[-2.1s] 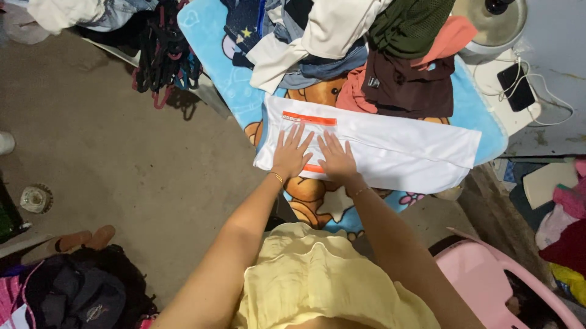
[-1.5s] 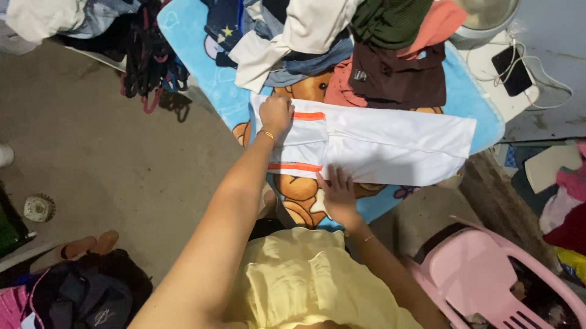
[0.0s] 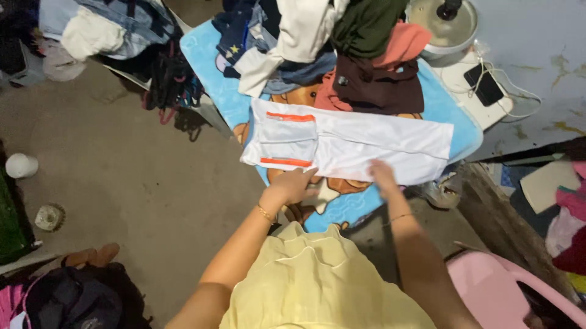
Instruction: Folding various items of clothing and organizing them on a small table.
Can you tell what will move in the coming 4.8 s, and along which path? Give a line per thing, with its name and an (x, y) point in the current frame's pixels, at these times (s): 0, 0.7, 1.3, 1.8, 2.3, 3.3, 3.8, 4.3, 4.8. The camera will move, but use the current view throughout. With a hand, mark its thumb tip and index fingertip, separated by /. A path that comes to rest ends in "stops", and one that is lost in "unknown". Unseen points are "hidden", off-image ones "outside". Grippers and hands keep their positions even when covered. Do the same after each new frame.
white T-shirt with blue collar and orange trim: (348, 144) (366, 147) (379, 148) (376, 147) (381, 146) (374, 141) (373, 138) (368, 142) (367, 149)
left hand: (314, 193)/(313, 168) (315, 228)/(304, 214) (339, 228)/(330, 216) (343, 227)/(334, 214) (340, 226)/(331, 217) (334, 225)/(322, 213) (331, 226)/(321, 216) (327, 229)/(316, 220) (334, 219)/(325, 208)
right hand: (369, 168)/(368, 161) (457, 136)/(457, 134) (445, 150)/(448, 147) (435, 155)/(437, 152) (492, 172)/(491, 170) (396, 163)/(399, 155) (387, 156)/(391, 150) (384, 150)/(383, 154) (438, 206)/(440, 205)

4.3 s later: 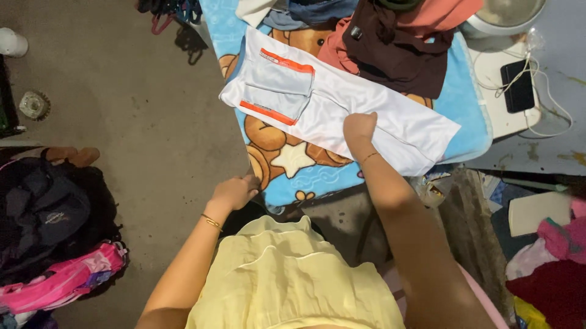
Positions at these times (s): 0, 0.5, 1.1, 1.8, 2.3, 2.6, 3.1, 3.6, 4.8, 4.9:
white T-shirt with blue collar and orange trim: (336, 107) (329, 114) (333, 123) (330, 118) (331, 117) (332, 118) (332, 118) (331, 123) (257, 88) (257, 81)
left hand: (256, 191)/(250, 178) (266, 183)/(263, 169) (321, 135)/(322, 125) (332, 123)/(332, 118) (327, 146)/(339, 126) (328, 149)/(339, 127) (325, 122)/(328, 113) (322, 103)/(327, 98) (161, 51)/(167, 52) (157, 49)/(164, 50)
right hand: (356, 123)/(355, 128) (395, 202)/(398, 202) (427, 158)/(430, 160) (427, 164)/(434, 162) (426, 158)/(431, 147) (434, 159)/(437, 156) (435, 153)/(437, 158) (443, 157)/(445, 158) (296, 99)/(315, 79) (273, 100)/(296, 78)

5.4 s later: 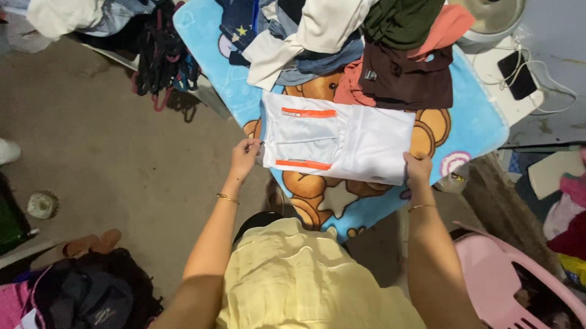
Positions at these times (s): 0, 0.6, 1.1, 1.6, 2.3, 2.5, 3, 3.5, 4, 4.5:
white T-shirt with blue collar and orange trim: (336, 140) (309, 122) (298, 130) (311, 113) (340, 159) (338, 160) (391, 157) (474, 140) (464, 148) (445, 142)
dark brown shirt: (407, 79) (407, 79) (407, 79) (407, 79) (407, 79) (407, 79) (407, 79) (407, 79) (422, 87) (338, 128)
left hand: (258, 142)/(260, 141) (291, 100)/(302, 105) (268, 105)/(265, 99) (276, 97)/(308, 103) (321, 133)/(305, 124) (314, 132)/(309, 132) (372, 137)/(367, 138) (440, 119)/(439, 102) (433, 82)/(431, 75) (352, 84)/(346, 71)
right hand: (405, 152)/(413, 150) (287, 131)/(302, 103) (336, 133)/(334, 135) (317, 135)/(310, 112) (365, 168)/(365, 168) (362, 163)/(365, 165) (420, 168)/(423, 152) (483, 176)/(481, 161) (472, 180)/(510, 176) (366, 158)/(370, 133)

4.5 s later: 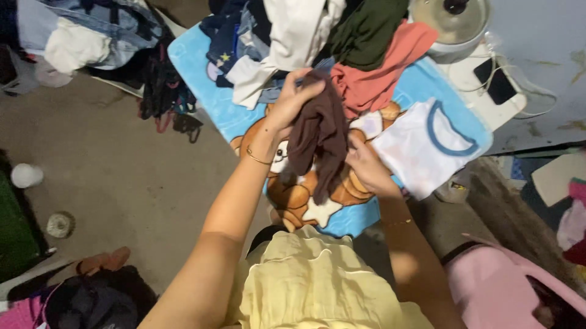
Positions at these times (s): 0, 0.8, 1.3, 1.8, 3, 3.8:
dark brown shirt: (320, 133) (316, 168) (296, 135) (319, 179) (325, 162) (329, 168)
left hand: (316, 85)/(312, 74) (275, 109)/(275, 105) (170, 48)/(170, 51) (251, 95)/(240, 93) (234, 141)/(233, 138) (251, 116)/(247, 118)
right hand: (340, 155)/(345, 133) (360, 181)/(360, 182) (404, 215)/(408, 192) (425, 197)/(426, 196) (401, 215)/(402, 209) (408, 210)/(407, 209)

